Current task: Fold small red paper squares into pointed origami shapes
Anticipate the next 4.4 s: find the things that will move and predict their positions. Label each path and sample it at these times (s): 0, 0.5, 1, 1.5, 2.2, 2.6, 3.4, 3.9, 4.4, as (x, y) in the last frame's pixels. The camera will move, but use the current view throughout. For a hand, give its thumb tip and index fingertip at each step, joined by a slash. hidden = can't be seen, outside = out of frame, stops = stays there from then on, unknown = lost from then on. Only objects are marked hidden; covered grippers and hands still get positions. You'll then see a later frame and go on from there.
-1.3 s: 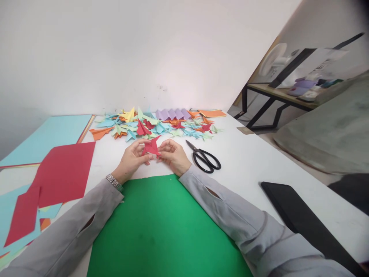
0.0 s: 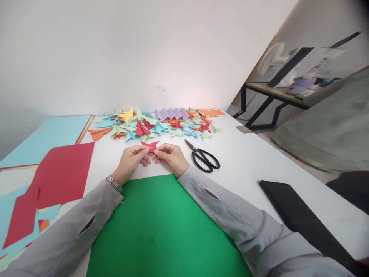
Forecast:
left hand: (151, 149)/(152, 151) (152, 152)/(153, 151) (153, 152)/(153, 154) (153, 154)/(154, 153) (153, 154)/(154, 152) (154, 154)/(154, 153) (153, 155)/(154, 153) (155, 154)/(154, 153) (156, 156)/(154, 153)

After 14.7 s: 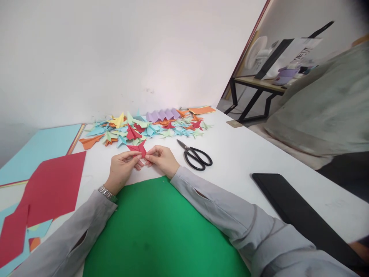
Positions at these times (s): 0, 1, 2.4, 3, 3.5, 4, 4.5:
left hand: (143, 156)/(142, 155) (141, 154)/(140, 152) (144, 156)/(138, 150) stops

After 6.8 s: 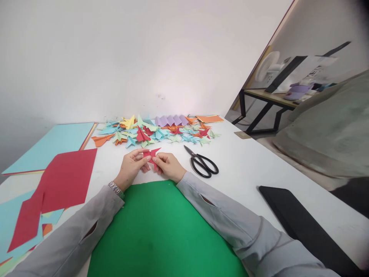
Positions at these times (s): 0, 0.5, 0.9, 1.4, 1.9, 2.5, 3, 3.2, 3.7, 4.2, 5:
left hand: (153, 157)/(150, 151) (151, 156)/(148, 150) (154, 157)/(151, 153) (156, 163)/(153, 153) (156, 161)/(152, 153) (147, 160)/(142, 140) (154, 164)/(155, 155) (153, 164)/(154, 155) (151, 162)/(152, 155) (153, 161)/(152, 155) (152, 156)/(149, 156)
right hand: (148, 157)/(157, 167) (150, 154)/(155, 165) (150, 156)/(156, 166) (153, 153)/(157, 162) (154, 152)/(157, 162) (157, 154)/(160, 156) (159, 156)/(161, 157) (157, 155)/(160, 156) (160, 146)/(156, 148) (152, 160)/(153, 156) (151, 161)/(152, 156)

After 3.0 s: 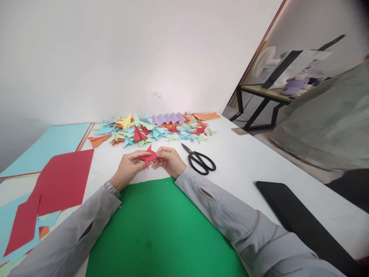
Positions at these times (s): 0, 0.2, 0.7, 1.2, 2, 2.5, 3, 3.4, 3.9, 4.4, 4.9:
left hand: (151, 163)/(151, 154) (150, 163)/(151, 154) (148, 161)/(149, 154) (150, 160)/(149, 155) (149, 155)/(145, 155) (148, 155)/(144, 154) (148, 154)/(143, 154) (145, 152)/(142, 152) (147, 155)/(144, 150) (151, 159)/(147, 157) (150, 157)/(148, 158)
right hand: (156, 155)/(158, 156) (154, 154)/(157, 155) (157, 145)/(153, 147) (149, 159)/(149, 155) (148, 160)/(149, 156) (147, 159)/(151, 156) (146, 159)/(151, 159) (148, 154)/(152, 163) (146, 160)/(151, 161) (145, 163)/(149, 160) (143, 165)/(148, 162)

